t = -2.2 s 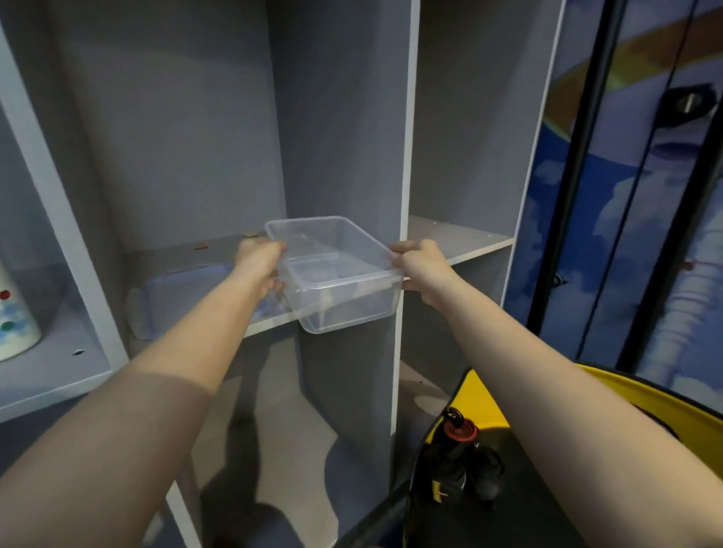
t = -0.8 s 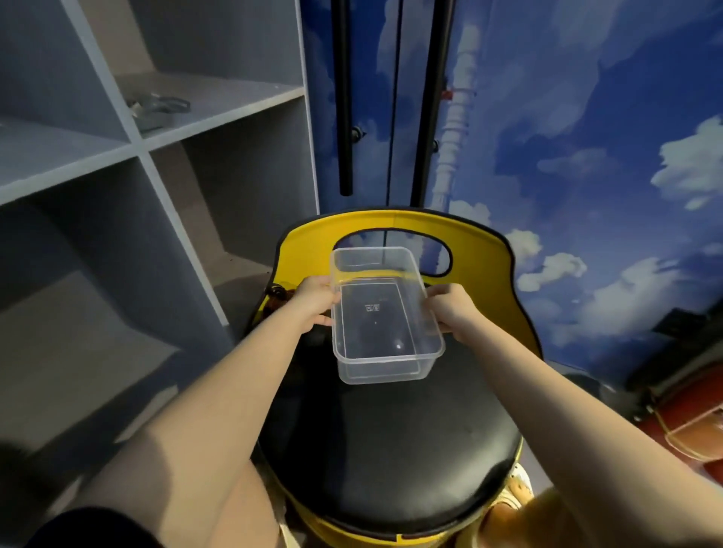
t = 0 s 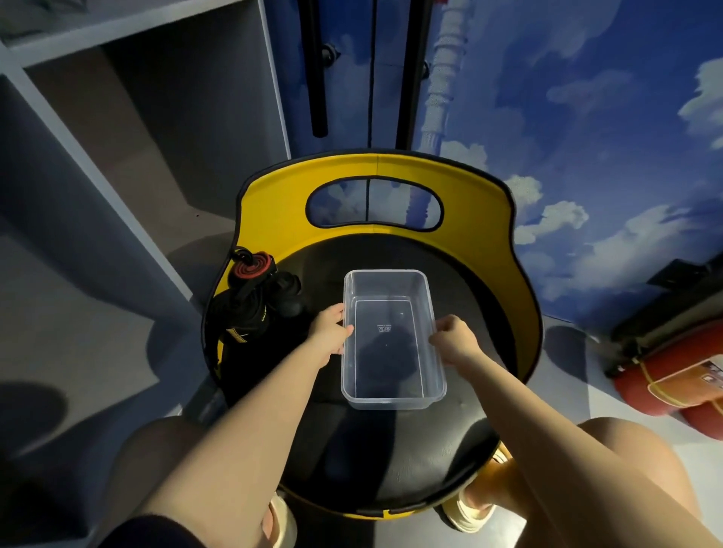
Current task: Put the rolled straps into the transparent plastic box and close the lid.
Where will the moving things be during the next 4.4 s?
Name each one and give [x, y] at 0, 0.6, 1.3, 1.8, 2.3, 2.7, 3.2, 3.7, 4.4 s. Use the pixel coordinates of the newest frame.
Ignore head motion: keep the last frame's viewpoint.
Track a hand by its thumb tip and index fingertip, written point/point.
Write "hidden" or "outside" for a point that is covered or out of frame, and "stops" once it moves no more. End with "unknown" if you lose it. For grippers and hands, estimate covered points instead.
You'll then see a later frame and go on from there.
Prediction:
small black rolled strap: [287, 296] [290, 292] [323, 258] [388, 282] [384, 291] stops
large black rolled strap: [243, 314] [243, 314] [243, 314] [243, 314] [243, 314] [243, 314] [250, 309] [255, 317] [276, 305]
left hand: [351, 328]/[343, 302] [281, 307]/[280, 260] [318, 267]/[314, 227] [383, 294]/[381, 255] [376, 299]/[375, 266] [307, 288]/[297, 260] [256, 321]/[216, 292] [252, 336]/[232, 288] [279, 328]/[254, 271]
right hand: [435, 341]/[432, 330] [308, 314]/[313, 282] [314, 273]/[330, 246] [379, 301]/[393, 276] [379, 309]/[397, 276] [324, 300]/[334, 254] [263, 336]/[264, 299] [263, 343]/[269, 310] [282, 326]/[295, 307]

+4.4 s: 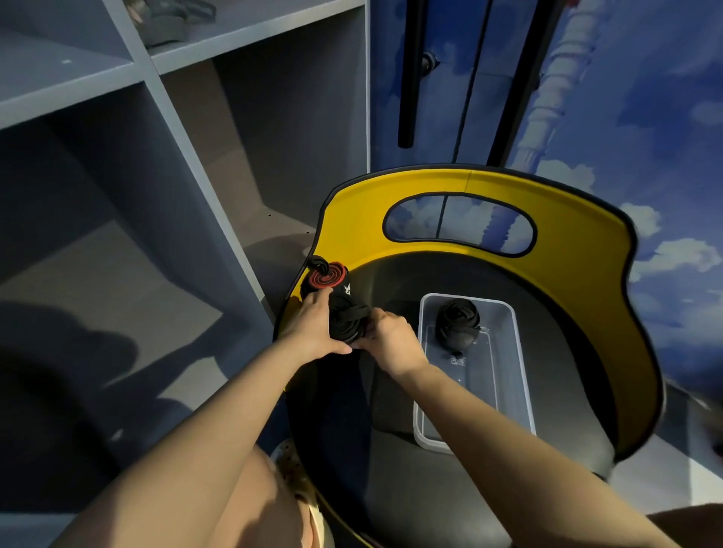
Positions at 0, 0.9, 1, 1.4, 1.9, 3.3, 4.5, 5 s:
large black rolled strap: [349, 322] [475, 358] [473, 364] [467, 363] [463, 359] hidden [459, 343] [459, 343]
red and black rolled strap: [328, 281] [328, 281] [328, 281] [328, 281] [328, 281] [331, 290] [492, 415] [492, 394]
left hand: [351, 347]/[330, 283] [474, 395]/[463, 321] [470, 397]/[460, 329] [459, 389]/[456, 327] [461, 380]/[447, 314] [334, 314]/[304, 282] [483, 436]/[473, 397] [472, 409]/[471, 361]
right hand: [353, 345]/[367, 325] [473, 402]/[484, 335] [468, 406]/[479, 342] [468, 387]/[478, 334] [456, 393]/[479, 317] [333, 314]/[338, 275] [483, 430]/[492, 394] [475, 409]/[487, 362]

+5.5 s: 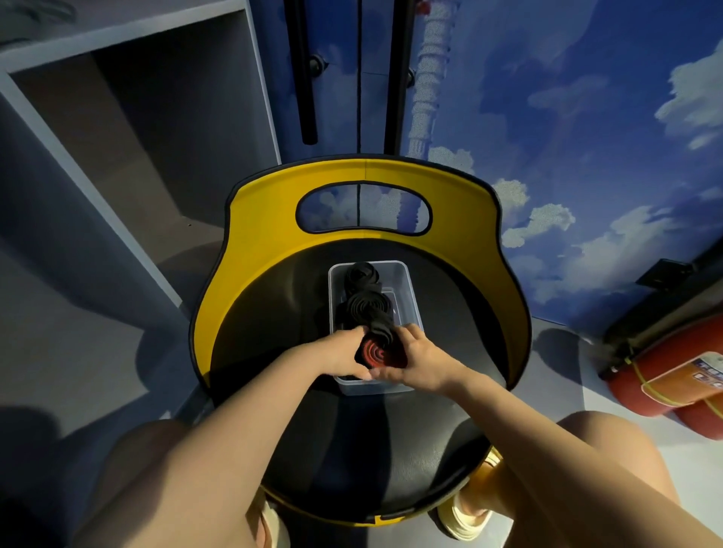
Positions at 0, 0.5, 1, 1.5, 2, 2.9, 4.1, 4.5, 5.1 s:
clear lid with blue rim: hidden hidden hidden outside outside outside [265, 138] [370, 254] [378, 317]
left hand: [373, 374]/[371, 338] [365, 351]/[362, 340] [310, 282]/[299, 245] [65, 189]/[41, 127] outside outside [187, 119]/[163, 108] [328, 243]/[298, 207] [357, 314]/[321, 269]
right hand: [372, 369]/[384, 329] [382, 354]/[382, 342] [363, 304]/[367, 254] [150, 188]/[149, 94] outside outside [311, 103]/[336, 90] [400, 200]/[427, 194] [397, 274]/[420, 259]

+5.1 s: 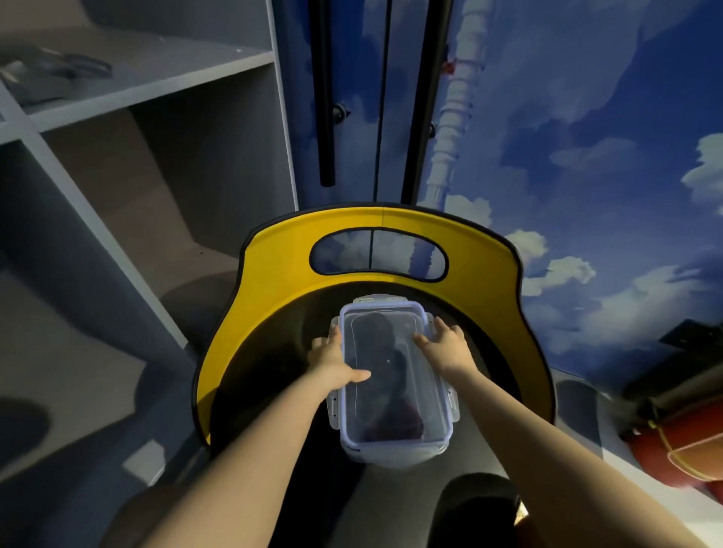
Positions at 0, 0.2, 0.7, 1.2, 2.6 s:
left hand: [369, 373]/[333, 320] [372, 380]/[336, 327] [369, 381]/[339, 334] [369, 380]/[342, 337] [312, 357]/[305, 351]
right hand: [413, 332]/[436, 315] [405, 350]/[426, 322] [411, 362]/[428, 335] [416, 366]/[429, 342] [403, 361]/[443, 341]

